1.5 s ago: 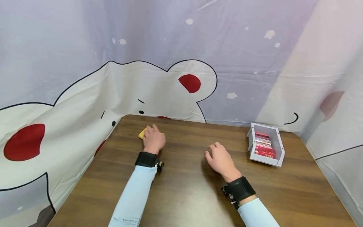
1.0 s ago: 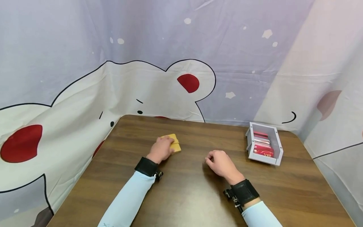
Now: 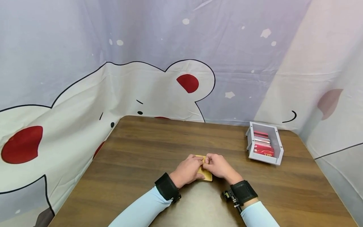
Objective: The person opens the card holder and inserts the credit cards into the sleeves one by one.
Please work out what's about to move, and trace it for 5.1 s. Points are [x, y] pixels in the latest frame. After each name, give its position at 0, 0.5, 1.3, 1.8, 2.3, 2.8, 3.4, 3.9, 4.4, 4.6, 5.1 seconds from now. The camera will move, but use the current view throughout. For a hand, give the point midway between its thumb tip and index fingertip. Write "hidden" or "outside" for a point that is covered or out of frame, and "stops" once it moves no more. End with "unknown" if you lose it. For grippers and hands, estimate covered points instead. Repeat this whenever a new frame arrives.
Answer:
yellow card holder: [204, 168] [205, 168] [196, 167] [197, 167] [197, 166] [197, 166] [193, 167] stops
red VIP card: [264, 151] [264, 151] [264, 151] [264, 151] [264, 151] [264, 151] [264, 151] [264, 151] [264, 151] [262, 150] [264, 141]
left hand: [205, 173] [205, 176] [190, 169] [202, 168] [204, 164] [204, 167] [189, 166] [186, 170] stops
right hand: [207, 166] [221, 169] [215, 166] [215, 167] [215, 167] [215, 167] [214, 167] [215, 164] unknown

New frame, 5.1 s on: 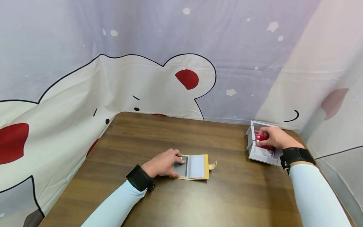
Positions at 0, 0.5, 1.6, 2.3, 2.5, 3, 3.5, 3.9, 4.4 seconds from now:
yellow card holder: [191, 166] [190, 167] [190, 173] [189, 174] [190, 174] [189, 172] [193, 169] stops
red VIP card: [265, 142] [240, 129] [185, 171] [190, 172] [191, 172] [197, 173] [199, 168] [199, 168] [194, 164]
left hand: [184, 171] [184, 171] [181, 172] [181, 171] [181, 171] [183, 169] [198, 171] [205, 171] [202, 165]
right hand: [261, 142] [241, 130] [183, 168] [187, 169] [188, 170] [192, 170] [237, 133] [258, 144] [260, 144]

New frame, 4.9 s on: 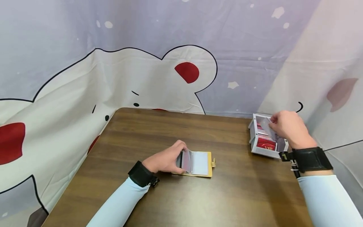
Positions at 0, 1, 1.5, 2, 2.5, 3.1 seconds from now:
white card: [269, 129] [193, 155] [184, 162] stops
right hand: [271, 125] [197, 151] [189, 157] [200, 146] [261, 131] [266, 140]

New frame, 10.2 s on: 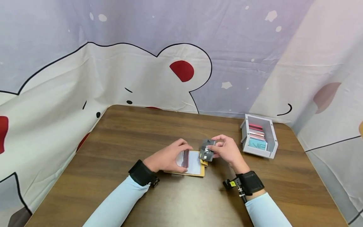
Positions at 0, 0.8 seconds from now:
red VIP card: [186, 159] [176, 161]

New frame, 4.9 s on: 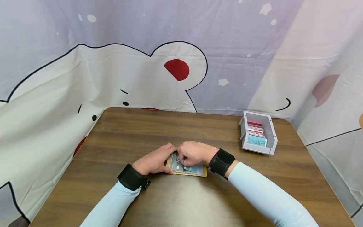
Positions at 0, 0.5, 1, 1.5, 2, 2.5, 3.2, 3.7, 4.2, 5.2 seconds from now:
teal VIP card: [192, 168] [194, 168] [194, 166] [196, 163] [196, 163] [196, 162] [185, 161] [177, 160] [177, 160] hidden
teal VIP card: [258, 141] [258, 141] [258, 141] [258, 141] [255, 139] [257, 134] [234, 131] [197, 144] [191, 150] [180, 159]
left hand: [178, 163] [178, 162] [178, 163] [190, 162] [204, 164] [203, 161] [187, 161] [178, 162] stops

